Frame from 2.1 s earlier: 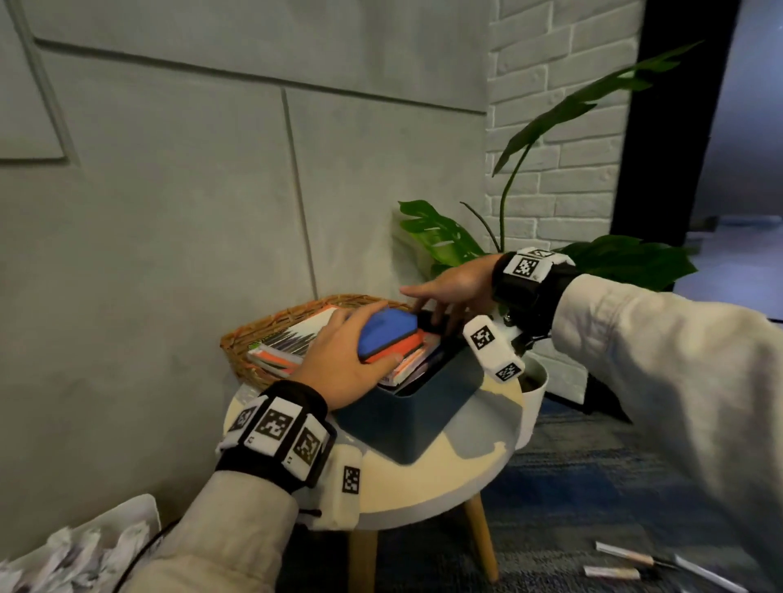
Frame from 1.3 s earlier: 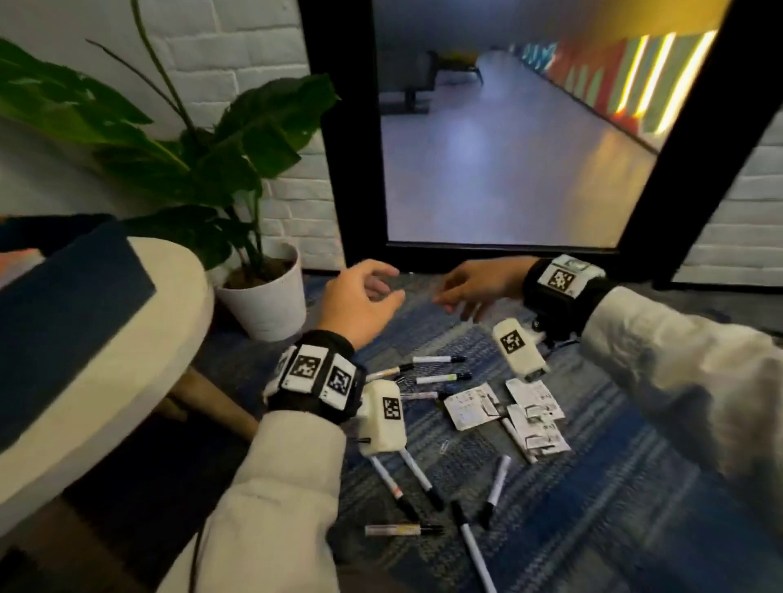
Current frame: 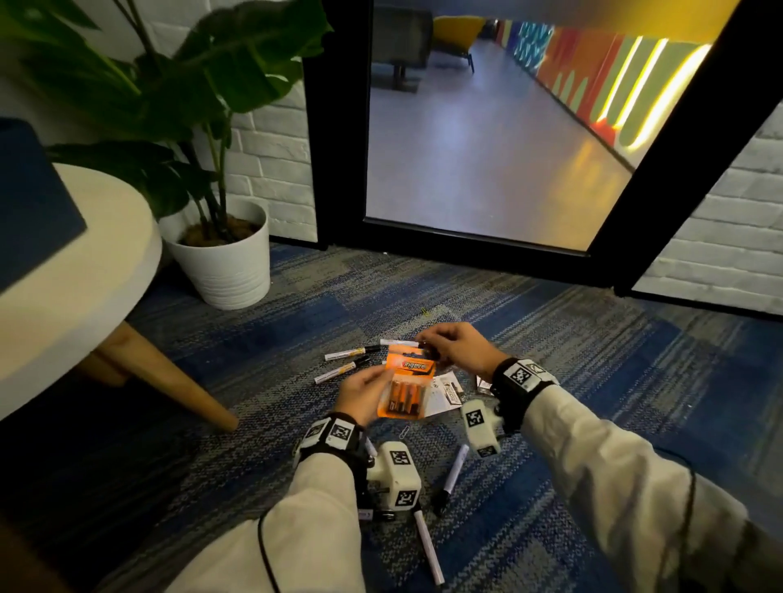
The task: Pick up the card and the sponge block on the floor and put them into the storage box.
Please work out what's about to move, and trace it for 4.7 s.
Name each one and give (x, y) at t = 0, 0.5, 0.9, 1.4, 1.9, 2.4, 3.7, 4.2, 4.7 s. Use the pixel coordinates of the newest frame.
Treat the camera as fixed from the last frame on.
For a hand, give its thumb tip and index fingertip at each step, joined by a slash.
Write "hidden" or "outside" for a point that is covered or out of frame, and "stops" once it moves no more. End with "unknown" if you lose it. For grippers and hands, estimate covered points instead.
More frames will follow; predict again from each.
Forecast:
orange battery pack card: (406, 384) (363, 382) (354, 388) (360, 361) (350, 361) (359, 366) (280, 230) outside outside
orange battery pack card: (443, 394) (439, 393) (449, 392) (377, 371) (364, 372) (370, 376) (289, 238) outside outside
orange battery pack card: (485, 384) (485, 384) (485, 384) (485, 384) (485, 384) (490, 369) (269, 239) outside outside
left hand: (391, 373)/(395, 371) (342, 366)/(351, 375) (331, 374)/(344, 382) (353, 342)/(378, 352) (366, 368)/(365, 361) (370, 373)/(369, 360) (290, 232)/(286, 216) outside outside
right hand: (424, 339)/(419, 348) (428, 438)/(417, 386) (443, 392)/(447, 387) (391, 364)/(397, 367) (455, 380)/(456, 371) (492, 402)/(485, 379) (310, 250)/(302, 226) outside outside

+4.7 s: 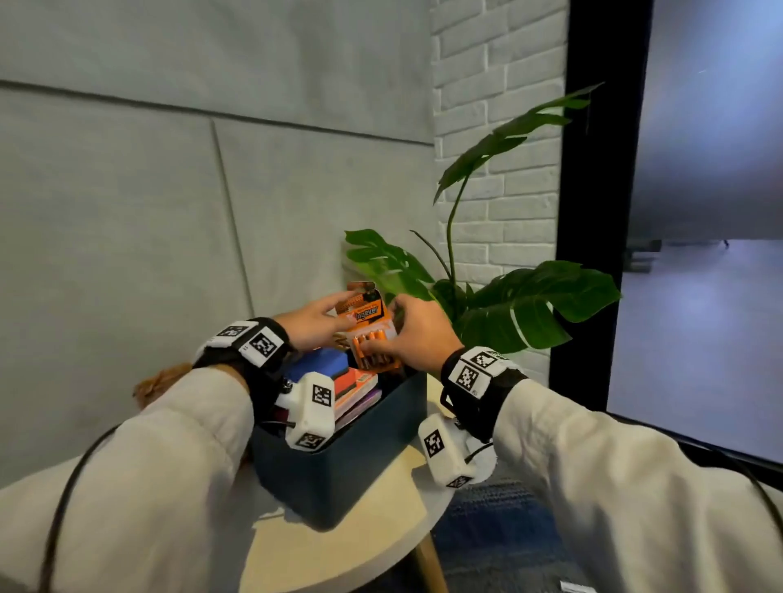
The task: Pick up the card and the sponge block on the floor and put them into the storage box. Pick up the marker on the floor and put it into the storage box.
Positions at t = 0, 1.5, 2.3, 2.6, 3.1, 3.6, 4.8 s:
orange battery pack card: (368, 325) (370, 338) (387, 367) hidden hidden hidden hidden
orange battery pack card: (371, 330) (366, 344) (366, 363) hidden hidden hidden hidden
orange battery pack card: (373, 337) (361, 351) (356, 359) hidden hidden hidden hidden
left hand: (353, 324)/(359, 299) (358, 323)/(355, 270) (337, 302)/(364, 257) (477, 325)/(491, 290) outside outside outside
right hand: (362, 345)/(385, 320) (383, 301)/(380, 314) (416, 293)/(418, 310) (515, 352)/(519, 365) outside outside outside

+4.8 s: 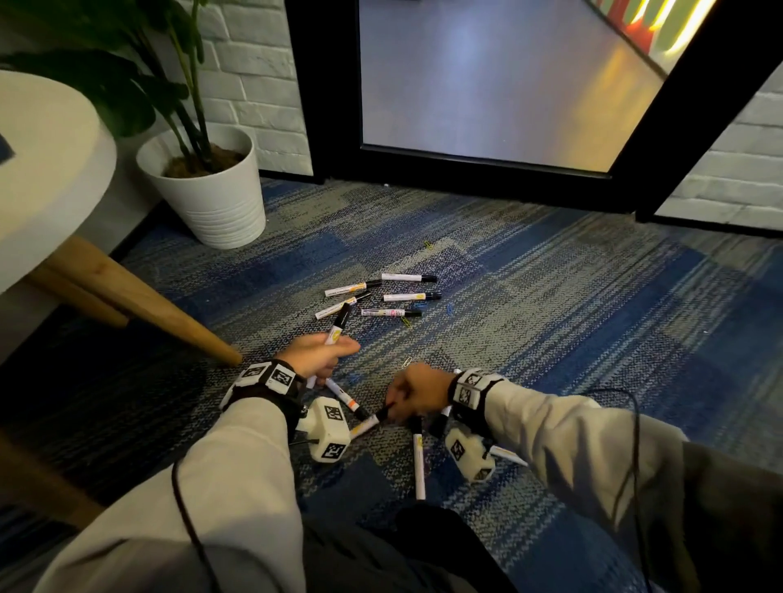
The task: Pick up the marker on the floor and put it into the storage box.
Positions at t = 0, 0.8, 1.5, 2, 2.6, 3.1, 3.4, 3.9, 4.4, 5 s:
white marker with black cap: (333, 336) (337, 312) hidden hidden hidden hidden hidden hidden hidden hidden
white marker with black cap: (369, 423) (346, 333) (337, 327) hidden hidden hidden hidden hidden hidden hidden
white marker with black cap: (418, 461) (417, 462) (360, 334) (328, 349) hidden hidden hidden hidden hidden hidden
white marker with black cap: (437, 405) (437, 405) (437, 405) (437, 405) (437, 405) (437, 405) (437, 405) (390, 362) (242, 291) (232, 316)
white marker with black cap: (509, 456) (509, 456) (509, 456) (509, 456) (470, 399) (356, 338) (315, 316) hidden hidden hidden
left hand: (359, 347)/(356, 348) (362, 318)/(358, 335) (377, 300)/(378, 324) (367, 305)/(354, 325) (366, 320)/(361, 335) (368, 305)/(366, 332) (331, 284)/(337, 304) (318, 294)/(305, 291) (294, 287)/(300, 291) (281, 298)/(284, 302)
right hand: (393, 415)/(392, 409) (408, 424)/(435, 428) (397, 290)/(392, 276) (449, 362)/(448, 360) (466, 395)/(472, 399) (386, 346)/(380, 329) (432, 366)/(456, 380) (419, 364)/(428, 370) (295, 277)/(303, 271) (355, 416)/(369, 408)

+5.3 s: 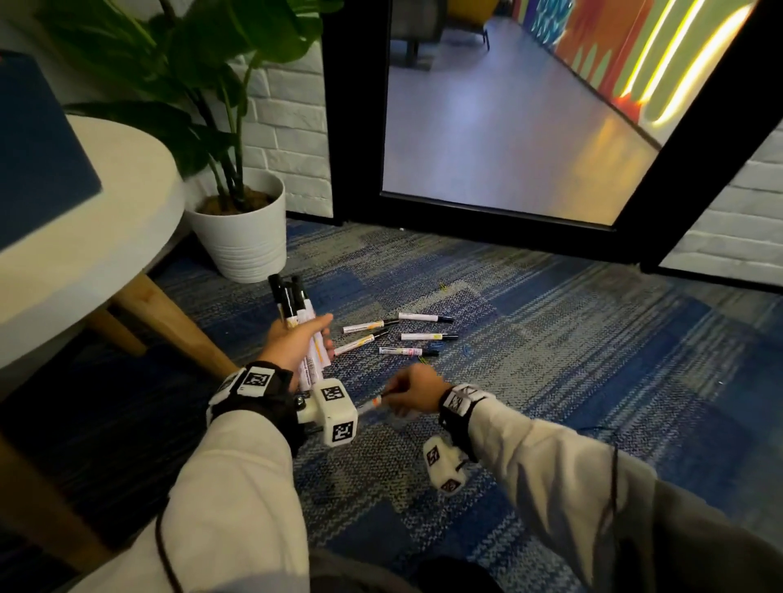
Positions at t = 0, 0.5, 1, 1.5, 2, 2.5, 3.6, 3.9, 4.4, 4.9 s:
white marker with black cap: (358, 342) (358, 342) (358, 342) (358, 342) (358, 342) (358, 342) (362, 346) (363, 347) (367, 309) (343, 294)
white marker with black cap: (428, 336) (428, 336) (428, 336) (428, 336) (428, 336) (418, 333) (337, 302) (337, 309) (337, 314) hidden
white marker with black cap: (407, 352) (407, 352) (407, 352) (406, 319) (404, 266) (353, 301) hidden hidden hidden hidden
white marker with black cap: (376, 401) (382, 238) (370, 238) hidden hidden hidden hidden hidden hidden hidden
left hand: (332, 319)/(327, 326) (384, 247)/(366, 266) (366, 254)/(365, 261) (381, 280)/(368, 276) (408, 274)/(395, 261) (364, 275)/(354, 267) (327, 276)/(306, 268) (331, 286)/(317, 268) (331, 287)/(316, 277) (343, 281)/(321, 276)
right hand: (383, 402)/(389, 400) (374, 232)/(377, 244) (411, 319)/(411, 318) (412, 323)/(414, 328) (408, 241)/(419, 268) (425, 336)/(427, 333) (359, 309)/(349, 308) (351, 355)/(355, 350) (370, 326)/(370, 319) (362, 304)/(352, 296)

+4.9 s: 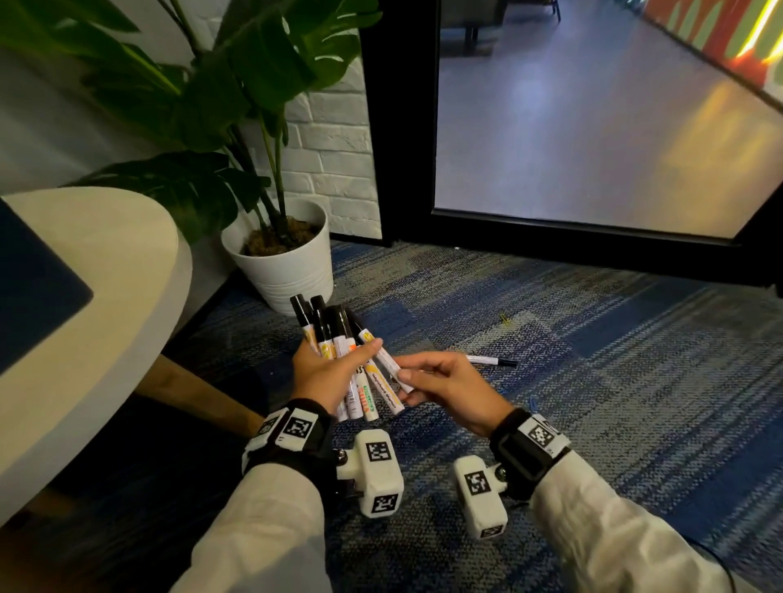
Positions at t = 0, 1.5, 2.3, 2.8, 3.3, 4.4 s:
white marker with black cap: (491, 361) (491, 361) (491, 361) (483, 354) (369, 67) hidden
left hand: (379, 347)/(355, 336) (419, 313)/(400, 305) (397, 335)/(382, 322) (398, 314)/(378, 305) (349, 60)/outside unknown
right hand: (401, 378)/(389, 365) (426, 343)/(414, 334) (482, 365)/(486, 344) (479, 364)/(475, 362) (394, 179)/(427, 147) outside

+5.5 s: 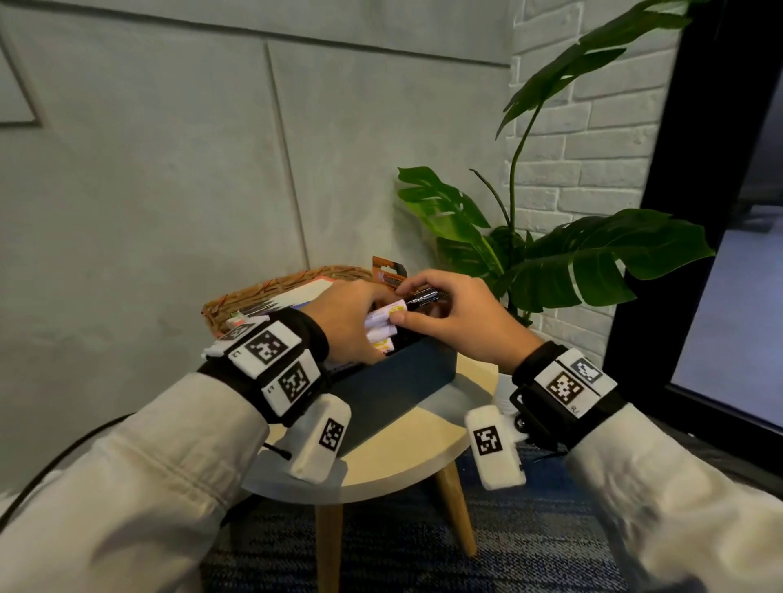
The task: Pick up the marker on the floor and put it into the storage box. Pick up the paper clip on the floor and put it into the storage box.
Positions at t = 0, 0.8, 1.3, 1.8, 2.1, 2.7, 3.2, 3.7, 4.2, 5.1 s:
left hand: (391, 347)/(403, 313) (472, 323)/(460, 311) (642, 507)/(634, 506) outside outside outside outside outside outside outside
right hand: (396, 314)/(397, 291) (490, 294)/(495, 299) (704, 521)/(719, 535) outside outside outside outside outside outside outside

